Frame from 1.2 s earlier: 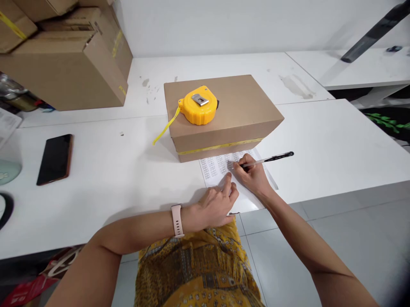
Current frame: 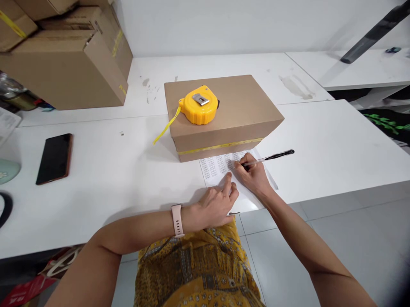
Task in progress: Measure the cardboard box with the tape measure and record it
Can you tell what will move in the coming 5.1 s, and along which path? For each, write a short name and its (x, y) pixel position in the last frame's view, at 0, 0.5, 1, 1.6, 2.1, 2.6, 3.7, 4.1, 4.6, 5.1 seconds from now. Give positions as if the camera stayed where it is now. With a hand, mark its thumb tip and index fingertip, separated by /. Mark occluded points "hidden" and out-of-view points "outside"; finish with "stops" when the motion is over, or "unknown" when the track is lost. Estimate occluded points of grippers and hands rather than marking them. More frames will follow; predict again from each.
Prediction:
yellow tape measure: (200, 105) (200, 105) (200, 105) (200, 105) (200, 105) (200, 105) (233, 120) (189, 103) (143, 106) (143, 105)
black and clear pen: (265, 159) (265, 159) (264, 158) (265, 158) (265, 158) (278, 173) (247, 180) stops
left hand: (234, 215)/(232, 185) (234, 215)/(233, 185) (234, 215)/(233, 185) (234, 215)/(233, 185) (235, 215)/(233, 185) (234, 216)/(232, 186) (260, 115)/(239, 103) (199, 81)/(192, 91) (144, 89)/(151, 103) (143, 91)/(151, 106)
right hand: (235, 164)/(241, 169) (235, 164)/(242, 169) (235, 164)/(242, 169) (236, 163)/(243, 169) (236, 163)/(243, 168) (248, 162)/(249, 164) (311, 131)/(269, 138) (288, 74)/(293, 91) (255, 95)/(261, 97) (260, 88)/(271, 98)

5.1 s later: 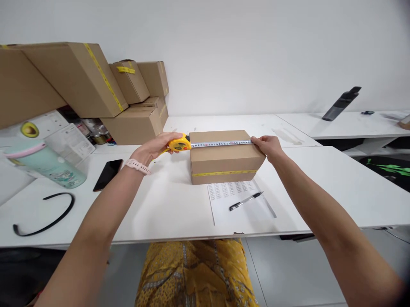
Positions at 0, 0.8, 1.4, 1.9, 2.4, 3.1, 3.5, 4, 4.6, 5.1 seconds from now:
yellow tape measure: (179, 143) (253, 190) (246, 193) (191, 189) (191, 192) (190, 214) (192, 245) (193, 249) (196, 216) (189, 155)
left hand: (185, 137)/(185, 144) (265, 177)/(253, 181) (261, 186)/(248, 182) (202, 191)/(191, 177) (202, 196)/(192, 180) (197, 224)/(196, 197) (192, 261)/(204, 231) (192, 273)/(206, 237) (204, 227)/(198, 197) (198, 157)/(191, 147)
right hand: (251, 137)/(259, 143) (222, 130)/(228, 134) (231, 111)/(232, 120) (272, 162)/(266, 164) (266, 166)/(262, 168) (270, 174)/(268, 175) (288, 186)/(274, 184) (286, 179)/(276, 181) (276, 166)/(272, 161) (254, 134)/(258, 131)

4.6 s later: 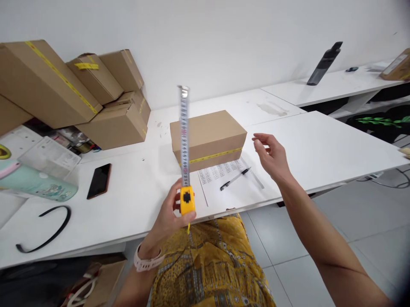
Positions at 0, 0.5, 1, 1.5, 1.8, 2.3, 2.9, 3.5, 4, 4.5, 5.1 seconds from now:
yellow tape measure: (187, 201) (168, 146) (204, 181) (207, 186) (203, 188) (143, 200) (139, 197) stops
black and clear pen: (234, 178) (234, 178) (234, 178) (234, 178) (234, 178) (234, 178) (233, 177) (260, 163) (248, 159) stops
cardboard box with yellow tape: (208, 140) (208, 133) (208, 126) (209, 127) (209, 126) (209, 141) (213, 142) stops
left hand: (193, 210)/(186, 184) (174, 145)/(168, 137) (211, 182)/(208, 173) (212, 183)/(210, 177) (208, 189)/(205, 177) (151, 196)/(138, 190) (215, 194)/(215, 182) (236, 209)/(233, 186) stops
right hand: (254, 140)/(253, 136) (231, 112)/(236, 109) (229, 103)/(226, 104) (229, 102)/(222, 102) (228, 102)/(222, 102) (234, 129)/(226, 127) (247, 170)/(242, 176) (246, 166)/(246, 171) (229, 163)/(232, 167) (230, 167)/(235, 171) (231, 167)/(236, 171)

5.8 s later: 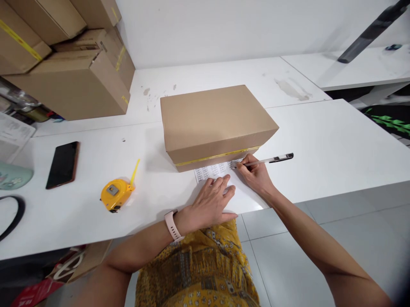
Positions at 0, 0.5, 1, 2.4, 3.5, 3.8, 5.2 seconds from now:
black and clear pen: (264, 161) (265, 161) (265, 161) (266, 160) (265, 160) (254, 174) (242, 168)
left hand: (237, 216)/(233, 188) (236, 216)/(233, 188) (236, 215)/(233, 188) (236, 216)/(233, 188) (236, 215)/(232, 188) (233, 201)/(230, 187) outside/(253, 276)
right hand: (236, 164)/(243, 169) (238, 163)/(244, 169) (238, 163)/(244, 169) (240, 163)/(246, 168) (241, 161)/(247, 168) (254, 167)/(251, 169) (359, 234)/(344, 239)

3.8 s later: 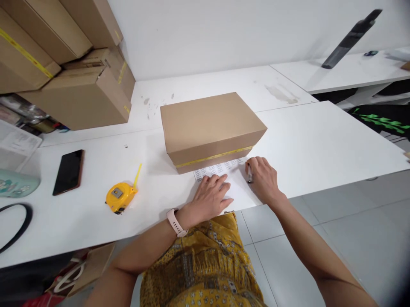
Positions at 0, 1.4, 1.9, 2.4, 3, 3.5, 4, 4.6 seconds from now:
black and clear pen: (249, 173) (238, 168) stops
white power bank: hidden (310, 212) (297, 196) (288, 186) outside hidden hidden (342, 164)
black charging cable: hidden (281, 203) (281, 203) (307, 229) (375, 296) outside hidden hidden
left hand: (232, 199)/(228, 187) (256, 269)/(243, 247) (281, 285)/(270, 277) (274, 260)/(271, 260) (276, 221)/(272, 219) unknown
right hand: (249, 166)/(247, 168) (351, 225)/(338, 231) unknown

